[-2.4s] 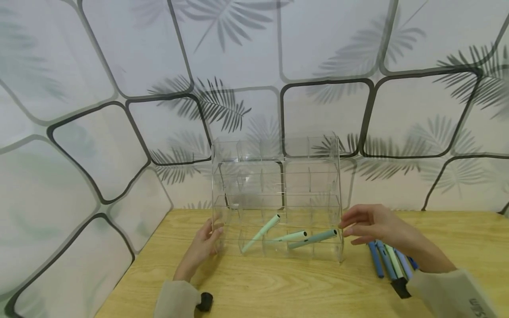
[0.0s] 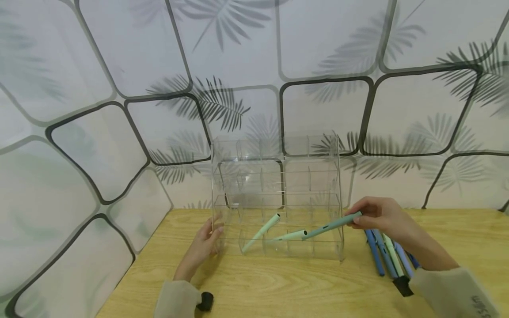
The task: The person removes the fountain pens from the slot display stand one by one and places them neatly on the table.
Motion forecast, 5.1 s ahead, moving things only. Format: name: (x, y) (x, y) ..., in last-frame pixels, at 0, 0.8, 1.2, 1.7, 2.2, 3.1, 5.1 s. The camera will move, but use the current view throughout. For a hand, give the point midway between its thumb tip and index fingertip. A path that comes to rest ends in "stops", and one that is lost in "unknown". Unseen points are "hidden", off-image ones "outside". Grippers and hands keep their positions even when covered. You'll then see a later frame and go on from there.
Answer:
gray-teal fountain pen: (332, 225) (347, 228) (357, 229) (371, 230) (389, 227) (420, 236) hidden
right hand: (350, 215) (366, 217) (377, 218) (392, 218) (410, 214) (424, 210) unknown

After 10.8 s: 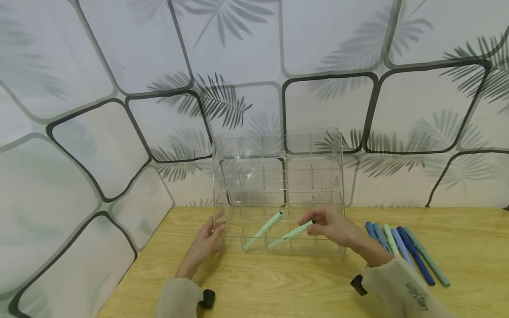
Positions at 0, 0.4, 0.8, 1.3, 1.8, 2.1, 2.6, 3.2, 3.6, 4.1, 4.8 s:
mint green fountain pen: (291, 234) (298, 231) (305, 227) (314, 224) (323, 226) (330, 228) (337, 228) (354, 224) (367, 219) (383, 217) (415, 232)
right hand: (302, 226) (310, 222) (318, 218) (330, 214) (342, 212) (349, 213) (360, 216) (376, 216) (391, 212) (406, 208) (416, 200)

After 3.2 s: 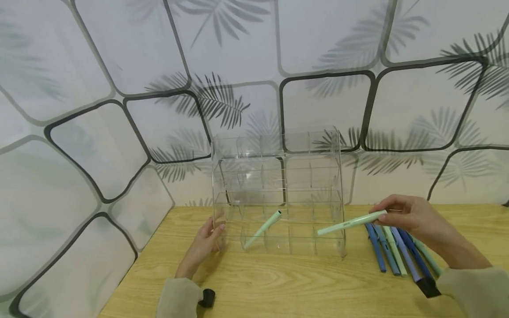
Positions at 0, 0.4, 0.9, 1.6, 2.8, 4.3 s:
mint green fountain pen: (352, 223) (366, 217) (381, 215) (414, 229) (436, 242) hidden
right hand: (374, 214) (389, 210) (404, 206) (415, 198) (422, 206) unknown

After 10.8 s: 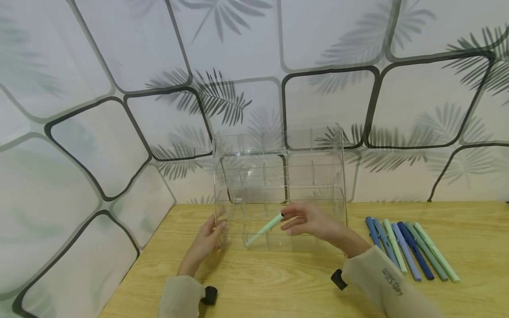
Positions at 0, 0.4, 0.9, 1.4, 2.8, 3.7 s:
mint green fountain pen: (265, 230) (266, 229) (269, 228) (278, 224) (324, 223) (369, 219)
right hand: (282, 219) (273, 223) (279, 221) (290, 218) (335, 207) (375, 199)

